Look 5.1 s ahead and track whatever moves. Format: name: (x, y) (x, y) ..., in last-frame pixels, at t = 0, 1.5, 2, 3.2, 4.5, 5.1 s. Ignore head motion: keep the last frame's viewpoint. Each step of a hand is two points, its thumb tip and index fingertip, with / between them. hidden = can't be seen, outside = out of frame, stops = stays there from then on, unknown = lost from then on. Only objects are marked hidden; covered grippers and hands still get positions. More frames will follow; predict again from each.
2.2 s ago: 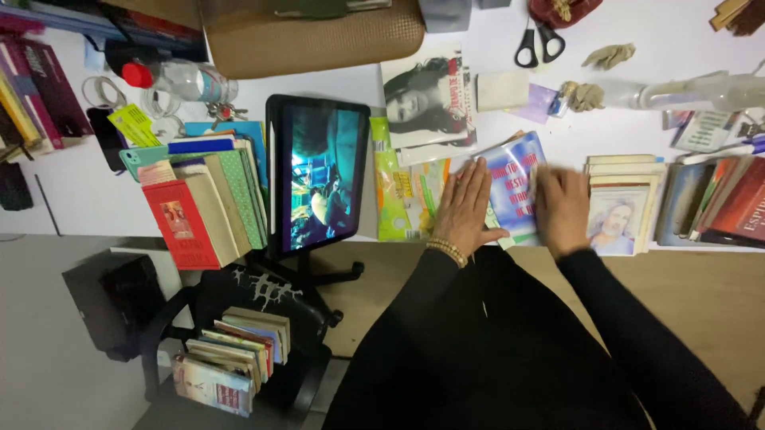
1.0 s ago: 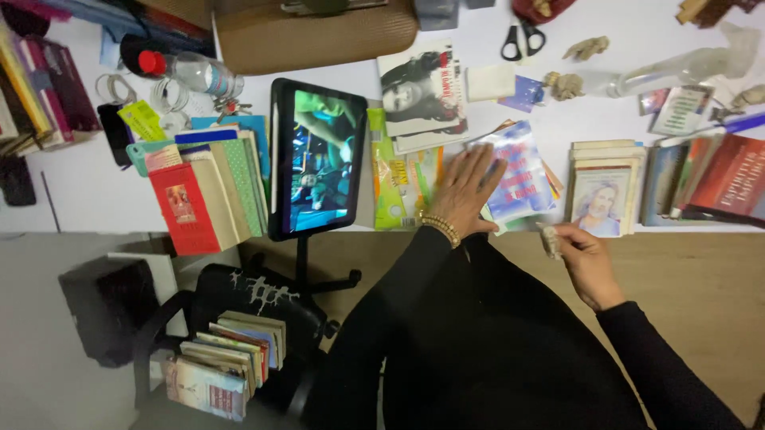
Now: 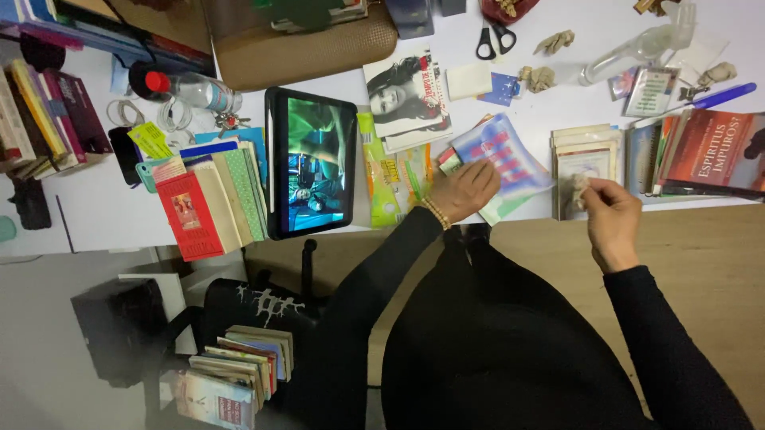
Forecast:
crumpled beige cleaning wipe: (578, 191) (485, 121) hidden hidden hidden (523, 104)
Jesus portrait card: (586, 177) (586, 177) (586, 177) (586, 177) (586, 177) (596, 189)
left hand: (489, 186)/(493, 172) (485, 195)/(462, 140) (481, 196)/(462, 145) (484, 194)/(460, 139) (482, 193)/(462, 139) (488, 203)/(486, 155)
right hand: (584, 191)/(582, 185) (484, 132)/(481, 122) (499, 194)/(494, 180) (497, 194)/(492, 179) (499, 211)/(494, 200) (593, 178)/(605, 169)

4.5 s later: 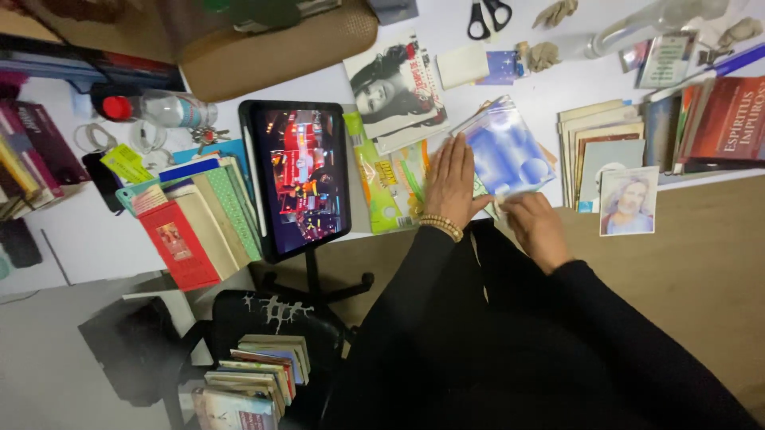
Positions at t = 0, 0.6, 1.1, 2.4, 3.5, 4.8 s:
blue booklet with red title: (503, 152) (503, 152) (503, 152) (503, 152) (507, 173) (532, 208)
stack of small worn booklets: (601, 153) (601, 153) (601, 153) (630, 166) (634, 187) (655, 202)
Jesus portrait card: (628, 201) (622, 194) (617, 195) (651, 190) (657, 212) (689, 236)
left hand: (492, 197)/(467, 142) (498, 207)/(494, 157) (508, 212)/(511, 151) (605, 159)/(576, 142) (493, 223)/(511, 176) (516, 201)/(494, 191)
right hand: (510, 216)/(504, 205) (611, 175)/(625, 164) (621, 184)/(613, 176) (645, 199)/(630, 179) (642, 207)/(635, 191) (670, 215)/(628, 176)

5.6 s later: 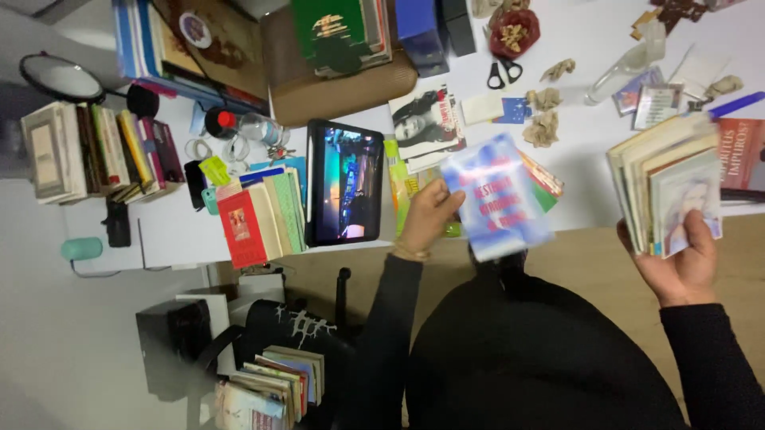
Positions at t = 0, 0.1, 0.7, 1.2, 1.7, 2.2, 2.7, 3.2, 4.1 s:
blue booklet with red title: (495, 197) (468, 210) (504, 207) (517, 208) (539, 220) (549, 206) (508, 183) (524, 114) hidden
stack of small worn booklets: (666, 185) (661, 181) (647, 185) (640, 178) (577, 168) (584, 152) (553, 151) (537, 159) (521, 179)
Jesus portrait card: (690, 207) (683, 201) (671, 206) (662, 198) (601, 184) (610, 166) (571, 164) (547, 172) hidden
left hand: (462, 190)/(449, 198) (457, 193)/(464, 185) (471, 200)/(479, 196) (488, 199)/(491, 181) (538, 195)/(524, 188) (501, 203)/(507, 210) (489, 166)/(500, 172) (520, 147)/(510, 133) (500, 179)/(483, 150)
right hand: (698, 208)/(668, 188) (687, 208)/(658, 186) (677, 208)/(651, 187) (667, 204)/(636, 179) (601, 189)/(586, 172) (614, 169)/(604, 152) (571, 172)/(574, 155) (567, 182)/(578, 169) (535, 190)/(535, 167)

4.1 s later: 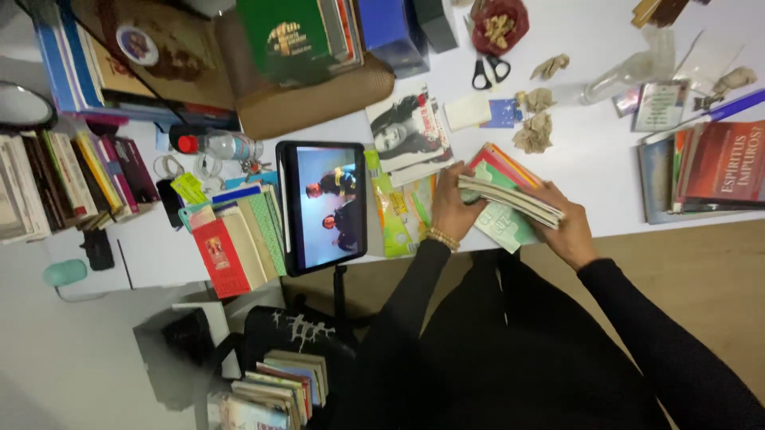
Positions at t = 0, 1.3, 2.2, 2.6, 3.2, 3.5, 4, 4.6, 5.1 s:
stack of small worn booklets: (510, 201) (620, 189) (622, 170) (593, 173) (598, 174) (584, 185) stops
Jesus portrait card: hidden hidden (610, 192) (603, 192) (593, 193) (589, 200) stops
left hand: (488, 199)/(469, 170) (581, 189)/(585, 160) (596, 201)/(604, 187) (576, 173)/(568, 135) (570, 186)/(557, 177) (578, 190)/(563, 194) (580, 189)/(565, 187) (577, 194)/(556, 190) (573, 193)/(552, 195)
right hand: (524, 212)/(524, 189) (602, 196)/(616, 177) (605, 206)/(624, 182) (592, 191)/(613, 171) (586, 207)/(592, 196) (583, 212)/(574, 202) (586, 212)/(582, 204) (582, 220)/(577, 223) (584, 221)/(575, 234)

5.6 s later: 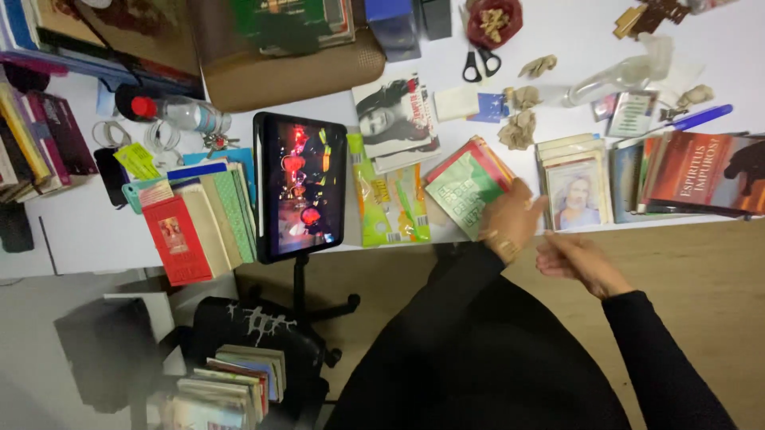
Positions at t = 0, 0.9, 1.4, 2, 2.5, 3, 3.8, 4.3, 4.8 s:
crumpled beige cleaning wipe: (518, 130) (458, 177) (466, 171) (475, 164) (471, 177) (490, 166) (467, 194) (488, 127) (542, 133)
green booklet: (467, 192) (467, 192) (467, 192) (467, 192) (470, 204) (475, 202) (488, 189) stops
clear spray bottle: (617, 76) (617, 76) (617, 76) (617, 76) (617, 76) (617, 76) (617, 76) (605, 140) (564, 219)
left hand: (542, 202)/(518, 198) (462, 224)/(431, 190) (465, 231)/(433, 187) (459, 219)/(432, 189) (458, 220)/(439, 205) (466, 218)/(442, 214) (472, 196)/(477, 188) (488, 127)/(492, 119) (535, 136)/(547, 120)
right hand: (552, 232)/(542, 251) (461, 188)/(453, 173) (463, 222)/(455, 210) (477, 169)/(475, 164) (472, 184)/(469, 174) (491, 169)/(490, 164) (557, 137)/(582, 125) (594, 116)/(597, 93) (560, 169)/(562, 166)

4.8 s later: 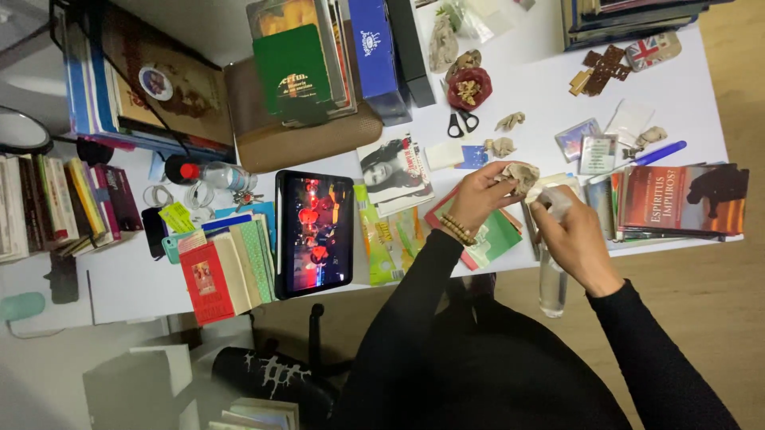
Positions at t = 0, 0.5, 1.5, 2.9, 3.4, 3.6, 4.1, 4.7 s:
crumpled beige cleaning wipe: (521, 178) (505, 204) (473, 243) (455, 243) (459, 243) hidden hidden hidden
clear spray bottle: (553, 253) (582, 167) (577, 137) stops
left hand: (513, 181)/(522, 168) (504, 207)/(506, 200) (469, 246)/(454, 234) (461, 259)/(427, 212) (464, 261)/(426, 212) (464, 261)/(426, 211) (464, 261)/(424, 210) (465, 260)/(434, 214)
right hand: (533, 207)/(536, 204) (589, 129)/(594, 124) (588, 215)/(590, 206) (460, 253)/(451, 241) (467, 250)/(458, 241) (445, 231)/(439, 223) (439, 224)/(435, 217) (463, 217)/(460, 209)

